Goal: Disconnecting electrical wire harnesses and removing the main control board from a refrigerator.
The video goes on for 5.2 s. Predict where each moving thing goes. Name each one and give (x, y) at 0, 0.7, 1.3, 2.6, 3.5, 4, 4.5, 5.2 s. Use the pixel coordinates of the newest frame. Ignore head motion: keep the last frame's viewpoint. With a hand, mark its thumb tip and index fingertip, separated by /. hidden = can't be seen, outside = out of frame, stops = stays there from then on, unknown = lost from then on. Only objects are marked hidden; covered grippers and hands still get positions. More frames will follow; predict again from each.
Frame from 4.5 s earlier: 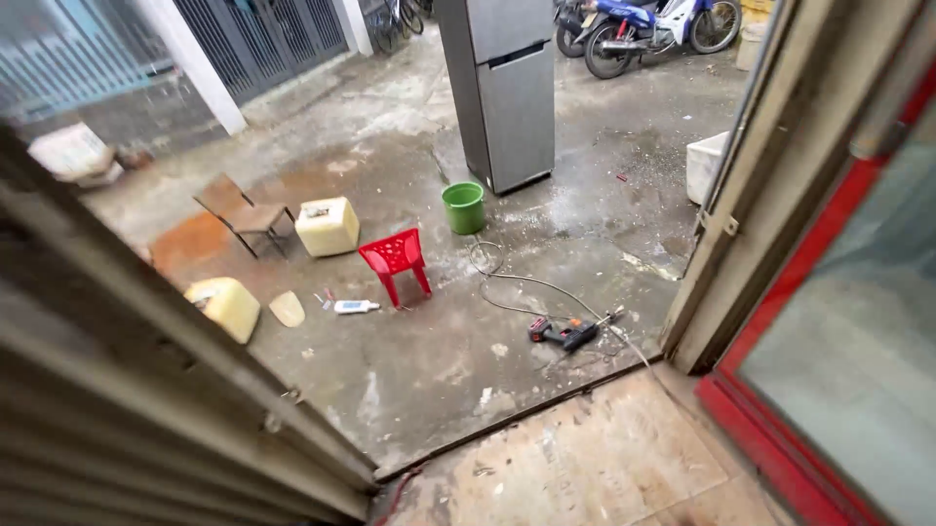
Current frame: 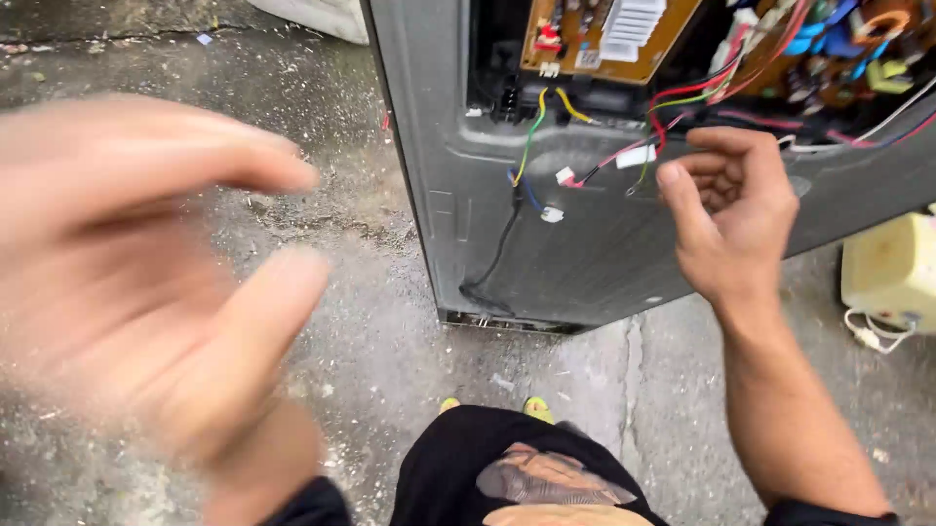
black power cord with white plug and earth lead: (515, 209) (519, 222) (556, 177) (509, 194) (513, 200) (499, 109) (507, 78) (532, 47)
red wire harness with white connectors: (702, 85) (732, 138) (786, 123) (711, 116) (771, 60) (838, 37) (802, 75) (726, 121)
left hand: (357, 197)/(377, 188) (559, 222)/(570, 229) (598, 180)/(594, 192) (540, 196)/(535, 210) (535, 210)/(529, 181) (513, 152)/(493, 100) (503, 103)/(491, 84) (521, 74)/(506, 62)
right hand: (666, 173)/(695, 147) (653, 230)/(645, 218) (663, 196)/(677, 172) (605, 208)/(602, 185) (591, 118)/(581, 117) (639, 67)/(638, 45) (608, 118)/(620, 71) (567, 224)/(556, 144)

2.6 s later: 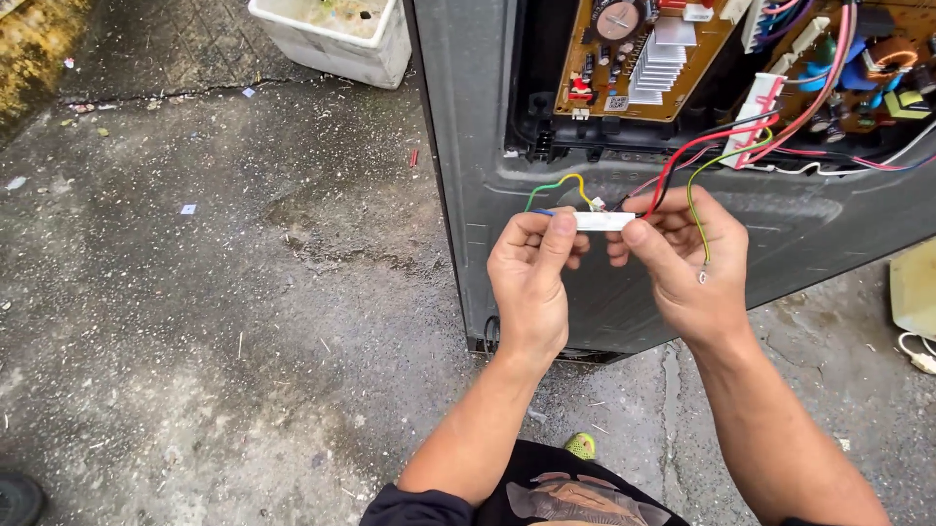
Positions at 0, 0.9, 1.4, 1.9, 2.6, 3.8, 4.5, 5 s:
black power cord with white plug and earth lead: (538, 213) (542, 219) (528, 140) (534, 113) (555, 85) (529, 92) (537, 92) (543, 95)
red wire harness with white connectors: (727, 134) (777, 85) (833, 66) (804, 99) (740, 139) (735, 137) (816, 82) (794, 94)
left hand: (567, 215)/(562, 227) (562, 228)/(556, 201) (541, 176)/(521, 130) (531, 133)/(519, 117) (546, 107)/(532, 98) (521, 124)/(518, 101) (530, 125)/(523, 90) (528, 123)/(531, 85)
right hand: (630, 223)/(626, 202) (612, 143)/(603, 142) (652, 100)/(652, 80) (627, 143)/(636, 101) (594, 239)/(580, 166) (590, 212)/(602, 190) (691, 169)/(692, 133) (684, 125)/(682, 120)

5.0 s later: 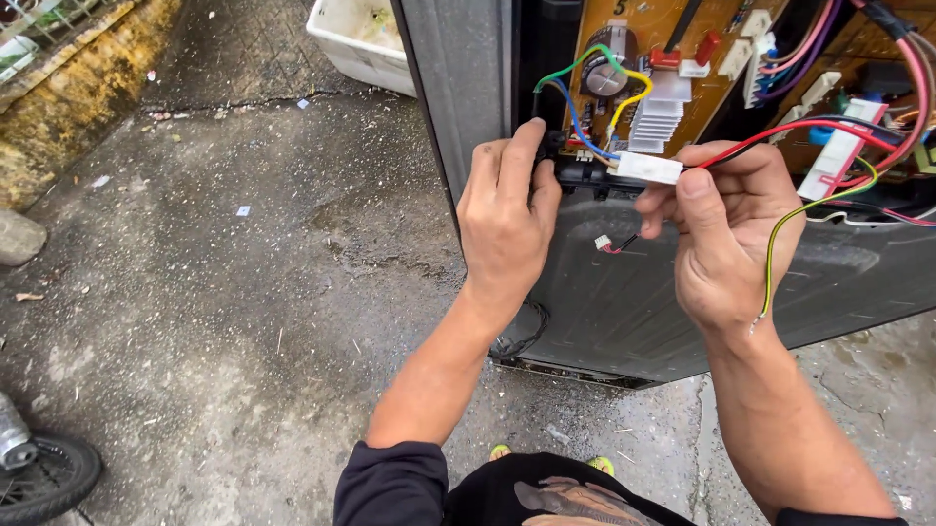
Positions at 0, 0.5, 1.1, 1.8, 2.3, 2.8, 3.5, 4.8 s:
black power cord with white plug and earth lead: (547, 134) (546, 158) (534, 161) (562, 176) (556, 182) (544, 193) (572, 256) (548, 190)
red wire harness with white connectors: (812, 143) (811, 149) (803, 152) (812, 177) (783, 196) (700, 183) (720, 194) (715, 185)
left hand: (536, 158)/(536, 124) (531, 198)/(531, 177) (526, 186)/(523, 176) (548, 207)/(542, 192) (541, 202)/(537, 194) (538, 207)/(531, 201) (553, 280)/(552, 255) (557, 198)/(529, 203)
right hand: (691, 169)/(693, 162) (700, 197)/(700, 193) (706, 192)/(710, 189) (721, 240)/(726, 235) (680, 260)/(697, 256) (556, 224)/(562, 162) (604, 262)/(586, 237) (570, 179)/(573, 166)

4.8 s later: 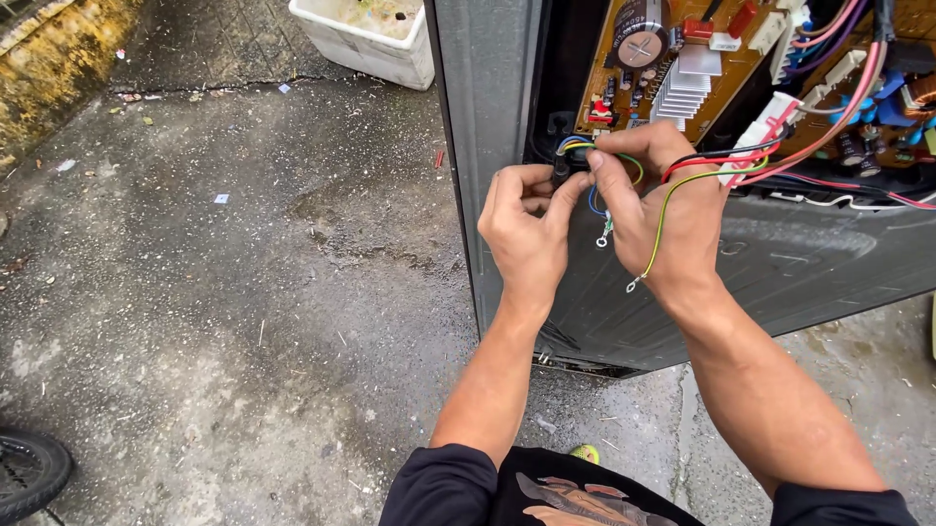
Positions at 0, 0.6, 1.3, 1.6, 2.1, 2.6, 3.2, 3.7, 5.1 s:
black power cord with white plug and earth lead: (570, 161) (566, 144) (567, 138) (566, 137) (563, 138) (561, 131) (556, 133) (561, 152) (556, 159)
red wire harness with white connectors: (746, 153) (738, 149) (720, 157) (720, 152) (722, 136) (704, 135) (700, 110) (696, 130) (660, 129)
left hand: (579, 170)/(549, 174) (566, 167)/(545, 167) (563, 168)/(561, 137) (561, 168)/(556, 138) (564, 164)/(553, 141) (560, 160)/(554, 134) (552, 156)/(552, 137) (557, 171)/(547, 119) (554, 156)/(552, 146)
right hand: (593, 149)/(598, 136) (588, 140)/(593, 126) (582, 149)/(584, 134) (578, 136)/(580, 131) (577, 137)/(573, 128) (564, 142)/(565, 127) (549, 142)/(566, 128) (575, 161)/(574, 122) (562, 150)/(566, 122)

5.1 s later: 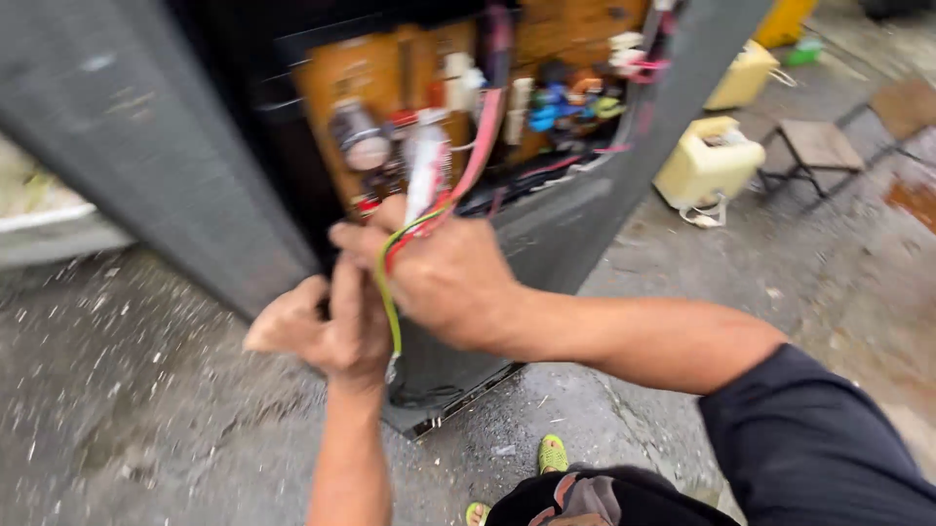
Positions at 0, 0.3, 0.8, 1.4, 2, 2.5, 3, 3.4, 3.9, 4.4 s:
black power cord with white plug and earth lead: (358, 270) (355, 269) (404, 233) (410, 235) (381, 252) (382, 234) (370, 222) (362, 230) (350, 231) (346, 228)
red wire harness with white connectors: (427, 197) (442, 203) (425, 155) (430, 159) (416, 165) (476, 200) (493, 194) (484, 191) (496, 187) (503, 170)
left hand: (354, 270)/(347, 261) (363, 276)/(344, 265) (364, 291)/(354, 254) (353, 273)/(348, 259) (330, 285)/(342, 259) (363, 270)/(354, 250) (386, 292)/(350, 253) (427, 276)/(410, 261) (439, 257)/(392, 252) (446, 243)/(415, 243)
right hand: (358, 259)/(344, 234) (361, 260)/(355, 243) (357, 233)/(350, 230) (345, 240)/(347, 229) (341, 233)/(341, 224) (394, 317)/(404, 260) (440, 262)/(450, 234) (504, 248)/(513, 231) (487, 274)/(487, 261) (532, 202)/(530, 150)

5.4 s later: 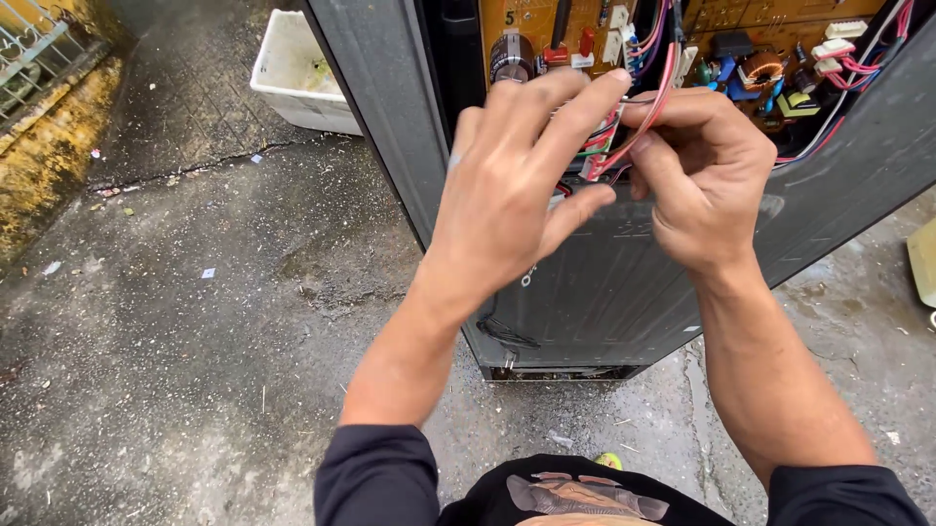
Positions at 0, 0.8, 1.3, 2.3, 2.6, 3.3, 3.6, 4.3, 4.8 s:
red wire harness with white connectors: (607, 146) (656, 136) (637, 135) (645, 117) (648, 113) (646, 113) (646, 112) (648, 108) (632, 121)
purple, pink and blue wire bundle with white plug: (638, 44) (636, 58) (625, 52) (596, 60) stops
left hand: (618, 193)/(608, 86) (649, 71)/(653, 24) (631, 72)/(632, 26) (640, 65)/(630, 18) (645, 58)/(636, 20) (646, 59)/(633, 14) (644, 51)/(640, 17) (651, 59)/(644, 17) (643, 49)/(629, 6)
right hand: (638, 124)/(638, 114) (658, 119)/(689, 100) (641, 127)/(670, 140) (658, 122)/(678, 129) (657, 125)/(682, 127) (655, 125)/(681, 125) (657, 126)/(680, 127) (657, 128)/(680, 126) (641, 142)/(673, 133)

